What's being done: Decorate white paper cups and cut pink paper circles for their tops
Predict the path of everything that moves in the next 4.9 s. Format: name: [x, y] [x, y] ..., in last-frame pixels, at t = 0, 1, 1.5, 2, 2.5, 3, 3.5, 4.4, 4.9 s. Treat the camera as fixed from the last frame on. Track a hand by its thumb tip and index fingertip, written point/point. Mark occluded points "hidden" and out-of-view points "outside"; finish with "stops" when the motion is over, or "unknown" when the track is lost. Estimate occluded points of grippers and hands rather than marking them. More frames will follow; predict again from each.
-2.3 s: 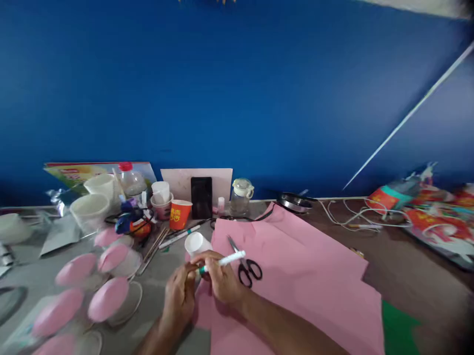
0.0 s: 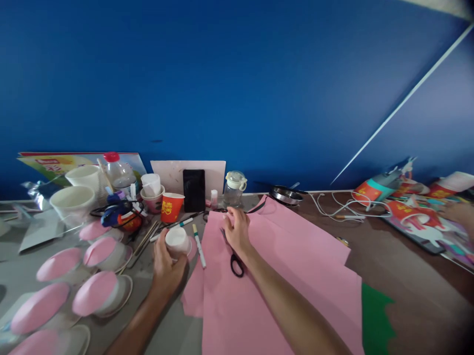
white paper cup: [178, 242] [181, 245] [180, 245] [179, 244] [180, 242] [180, 242] [180, 242] [180, 243] [165, 238]
black-handled scissors: [235, 259] [236, 254] [233, 256] [235, 251] [260, 224] [263, 225] [262, 225] [234, 241] [238, 241]
large pink paper sheet: [270, 286] [270, 286] [270, 286] [270, 286] [273, 301] [268, 297] [265, 284] stops
left hand: [181, 249]/[168, 228] [188, 252]/[181, 235] [190, 254]/[188, 239] [191, 258]/[193, 245] [226, 267]/[236, 251] [231, 245]/[236, 244] unknown
right hand: [226, 216]/[226, 209] [250, 250]/[240, 245] [242, 253]/[240, 252] [236, 254]/[232, 249] [259, 221]/[259, 221] [260, 221]/[260, 219] [258, 221]/[259, 220] [235, 236]/[232, 231] [199, 239]/[196, 234]

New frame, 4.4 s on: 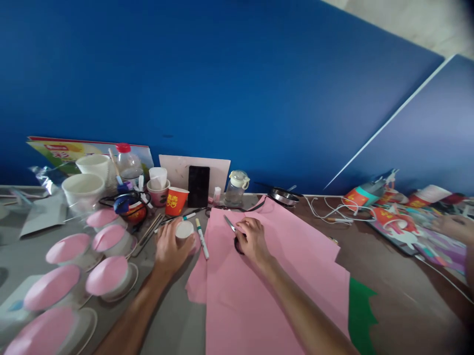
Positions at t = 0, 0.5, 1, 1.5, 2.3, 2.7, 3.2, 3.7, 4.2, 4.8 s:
white paper cup: [186, 235] [172, 229] [168, 227] [182, 231] [179, 232] [178, 232] [180, 233] [182, 233] [184, 238] [188, 232]
pink paper circle: [196, 244] [196, 244] [187, 250] [202, 222] [200, 222] [196, 221] [195, 219] [192, 223] [189, 226] [205, 212]
left hand: [192, 232]/[185, 219] [180, 227]/[172, 215] [178, 225]/[163, 212] [188, 230]/[182, 218] [177, 229]/[175, 217] [176, 230]/[172, 219] [188, 237]/[173, 216] [189, 239]/[178, 216] [192, 240]/[182, 217] [172, 234]/[169, 216]
right hand: [237, 231]/[234, 227] [203, 232]/[200, 228] [192, 242]/[191, 239] [211, 217]/[215, 219] [210, 216]/[210, 214] [207, 216]/[207, 214] [205, 217]/[205, 213] [202, 220]/[202, 215] [200, 224]/[199, 217] [212, 212]/[210, 209]

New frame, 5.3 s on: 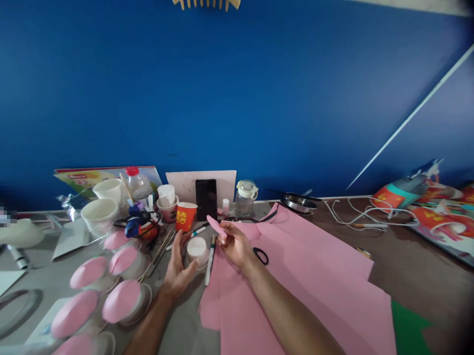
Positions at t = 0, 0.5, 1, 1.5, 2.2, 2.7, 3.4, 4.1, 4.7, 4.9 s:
white paper cup: [197, 251] [187, 248] [187, 251] [185, 245] [187, 245] [196, 244] [196, 248] [199, 247] [172, 234] [174, 235]
pink paper circle: [216, 227] [212, 228] [213, 228] [208, 233] [208, 242] stops
left hand: [198, 256]/[183, 230] [175, 244]/[183, 233] [171, 246]/[191, 235] [173, 241]/[193, 236] [177, 242]/[186, 231] [183, 248]/[190, 233] [187, 247]/[190, 232] [190, 250]/[197, 233] [169, 239]/[174, 229] [174, 239]/[174, 231]
right hand: [225, 230]/[223, 226] [223, 232]/[223, 226] [222, 231]/[222, 226] [218, 236]/[214, 234] [207, 250]/[202, 235] [207, 248]/[202, 235] [213, 252]/[201, 239] [212, 248]/[204, 238] [221, 240]/[211, 234] [216, 241]/[209, 241]

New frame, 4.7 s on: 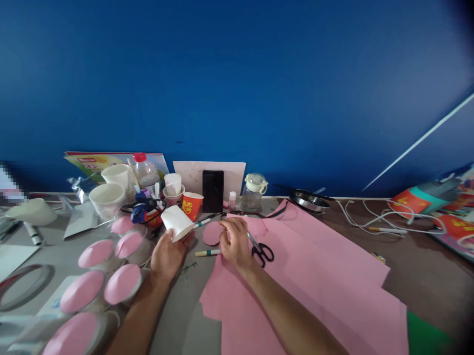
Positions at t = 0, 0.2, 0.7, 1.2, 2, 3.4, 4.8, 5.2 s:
white paper cup: [177, 223] [179, 223] [177, 224] [190, 226] [197, 230] [201, 231] stops
white marker with teal band: [201, 223] [201, 223] [201, 223] [215, 226] [221, 226] [226, 232] [229, 232] [195, 216]
left hand: [173, 227]/[178, 218] [179, 227]/[179, 220] [181, 226]/[172, 221] [189, 230]/[188, 221] [200, 239]/[190, 223] [213, 248]/[215, 245] [223, 249]/[225, 261] [199, 235]/[201, 233]
right hand: [226, 232]/[216, 225] [220, 233]/[214, 232] [215, 235]/[211, 234] [202, 249]/[202, 239] [223, 230]/[220, 229] [235, 217]/[232, 225] [231, 215]/[232, 224] [227, 220]/[224, 217]

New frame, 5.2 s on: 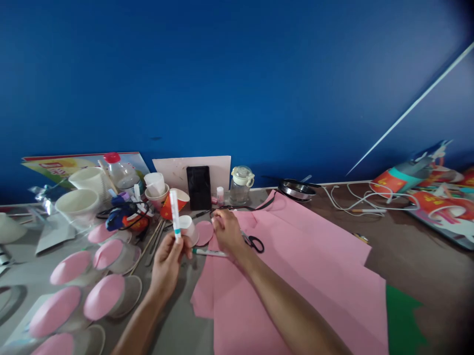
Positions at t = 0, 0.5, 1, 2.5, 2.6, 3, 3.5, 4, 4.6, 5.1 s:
white marker with teal band: [176, 218] [172, 222] [175, 229] hidden [175, 239] stops
white marker with pink band: hidden hidden hidden hidden hidden [231, 221] [228, 224] [223, 204] [230, 206] [232, 203]
large pink paper sheet: [285, 280] [285, 280] [285, 280] [285, 280] [284, 277] [284, 269] [286, 266] [289, 272] stops
left hand: [183, 237]/[186, 234] [168, 234]/[167, 232] [172, 236]/[173, 230] [200, 235]/[206, 226] [202, 230]/[208, 220] [223, 220]/[231, 216] [221, 228]/[225, 228] [216, 215]/[219, 212] [214, 219]/[215, 208] [169, 226]/[174, 217]
right hand: [214, 217]/[211, 215] [215, 217]/[219, 207] [215, 218]/[219, 207] [218, 220]/[214, 218] [218, 221]/[213, 218] [231, 207]/[226, 212] [226, 216]/[223, 215] [232, 205]/[229, 203] [229, 205]/[226, 205] [234, 201]/[230, 202]

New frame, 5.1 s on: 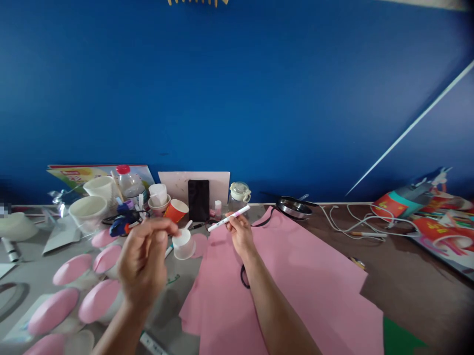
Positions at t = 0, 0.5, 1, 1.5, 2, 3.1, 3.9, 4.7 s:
white marker with green band: [151, 343] [172, 335] [176, 266] [159, 271] stops
white marker with pink band: [229, 218] [229, 219] [230, 218] [209, 235] [198, 259] [200, 275] [220, 311] [198, 262]
left hand: [166, 237]/[172, 229] [169, 322]/[175, 323] [172, 262]/[177, 258] [206, 250]/[207, 245] [202, 248]/[203, 254] [205, 252]/[202, 256] [220, 278]/[219, 291] [193, 248]/[196, 248]
right hand: [231, 215]/[227, 216] [231, 216]/[228, 216] [232, 216]/[228, 216] [205, 237]/[205, 238] [197, 240]/[193, 245] [203, 229]/[200, 242] [242, 205]/[237, 219] [209, 242]/[202, 233]

